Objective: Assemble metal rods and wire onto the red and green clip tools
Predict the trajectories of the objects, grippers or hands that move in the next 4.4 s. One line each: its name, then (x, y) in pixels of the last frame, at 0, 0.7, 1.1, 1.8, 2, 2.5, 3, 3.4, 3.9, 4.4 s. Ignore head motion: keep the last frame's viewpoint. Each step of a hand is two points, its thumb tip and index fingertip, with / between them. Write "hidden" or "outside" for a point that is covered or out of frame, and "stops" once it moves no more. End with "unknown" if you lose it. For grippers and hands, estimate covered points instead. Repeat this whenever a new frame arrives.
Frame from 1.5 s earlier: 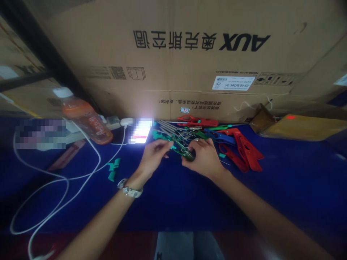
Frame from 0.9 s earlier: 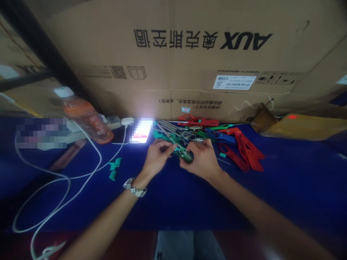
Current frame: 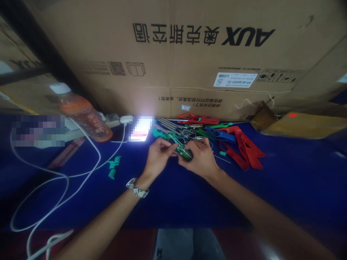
green-handled screwdriver with green clip and wire: (178, 146) (177, 143) (178, 142) (175, 141) (175, 140) (176, 140) stops
left hand: (180, 144)/(170, 146) (180, 146)/(179, 144) (181, 146)/(181, 148) (175, 140)/(174, 143) (176, 139)/(175, 141) (177, 140)/(174, 143) (176, 138)/(174, 143) (178, 141)/(174, 143) stops
right hand: (182, 153)/(186, 153) (181, 154)/(187, 153) (180, 154)/(188, 152) (183, 148)/(179, 145) (182, 145)/(180, 144) (183, 143)/(181, 151) stops

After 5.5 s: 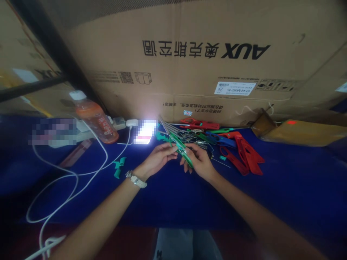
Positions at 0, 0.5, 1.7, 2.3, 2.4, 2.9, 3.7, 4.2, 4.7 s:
left hand: (179, 148)/(179, 147) (182, 150)/(181, 151) (170, 136)/(170, 133) (169, 135)/(167, 133) (169, 135)/(167, 133) (171, 138)/(166, 134) stops
right hand: (183, 149)/(182, 147) (182, 154)/(181, 150) (180, 161)/(179, 154) (179, 161)/(178, 155) (180, 161)/(178, 155) (180, 161)/(178, 155) (183, 149)/(178, 154) (179, 152)/(177, 156) (176, 151)/(174, 152)

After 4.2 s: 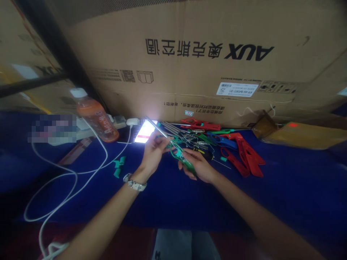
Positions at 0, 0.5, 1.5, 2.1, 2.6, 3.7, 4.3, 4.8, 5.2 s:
green-handled screwdriver with green clip and wire: (177, 150) (175, 145) (175, 146) (176, 145) (177, 147) (178, 149) (179, 150) (187, 143) (189, 144)
left hand: (172, 139)/(165, 136) (174, 139)/(166, 136) (173, 138)/(165, 136) (175, 139)/(167, 137) (175, 140)/(167, 137) (174, 139)/(166, 137) (174, 139)/(168, 135) (190, 158)/(180, 145) (186, 157)/(187, 144)
right hand: (180, 152)/(177, 156) (177, 152)/(174, 152) (183, 149)/(184, 153) (181, 150)/(183, 153) (183, 148)/(184, 153) (178, 151)/(181, 153) (177, 154)/(181, 154) (186, 142)/(188, 145) (187, 141)/(189, 144)

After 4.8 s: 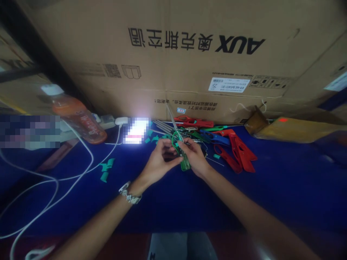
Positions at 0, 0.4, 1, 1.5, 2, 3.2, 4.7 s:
left hand: (182, 158)/(172, 145) (178, 157)/(179, 143) (176, 155)/(176, 144) (176, 154)/(173, 145) (180, 151)/(171, 148) (173, 145)/(170, 146) (173, 144)/(170, 149)

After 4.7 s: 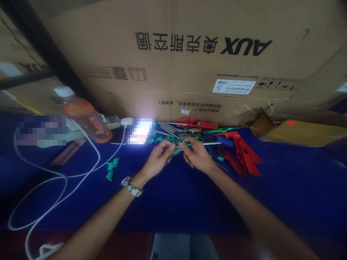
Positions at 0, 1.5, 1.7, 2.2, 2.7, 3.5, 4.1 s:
left hand: (177, 145)/(173, 150) (177, 147)/(174, 145) (176, 147)/(176, 144) (176, 147)/(178, 143) (176, 147)/(177, 143) stops
right hand: (177, 143)/(181, 145) (179, 145)/(183, 145) (182, 143)/(185, 143) (179, 143)/(185, 143) (179, 143)/(184, 144) (185, 138)/(183, 138) (184, 138)/(184, 144)

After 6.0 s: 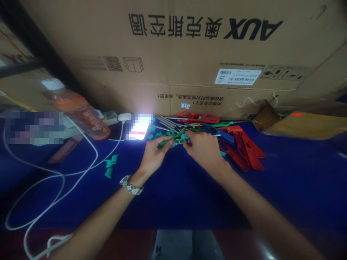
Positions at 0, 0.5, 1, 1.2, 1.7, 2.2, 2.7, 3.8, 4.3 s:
green-handled screwdriver with green clip and wire: (177, 139) (176, 138) (174, 137) (173, 136) (175, 135) (175, 138) (173, 138) (174, 138) (181, 145)
left hand: (175, 141)/(175, 137) (176, 139)/(174, 137) (173, 138)/(172, 135) (173, 137)/(171, 134) (174, 137)/(172, 134) (176, 139)/(174, 137) (175, 139)/(174, 135) (174, 138)/(173, 135) (186, 150)/(178, 147)
right hand: (187, 140)/(187, 139) (183, 139)/(182, 138) (180, 143)/(177, 131) (177, 144)/(176, 128) (185, 136)/(181, 128) (181, 138)/(179, 134) (178, 136)/(177, 135) (179, 137)/(173, 133) (183, 138)/(176, 140)

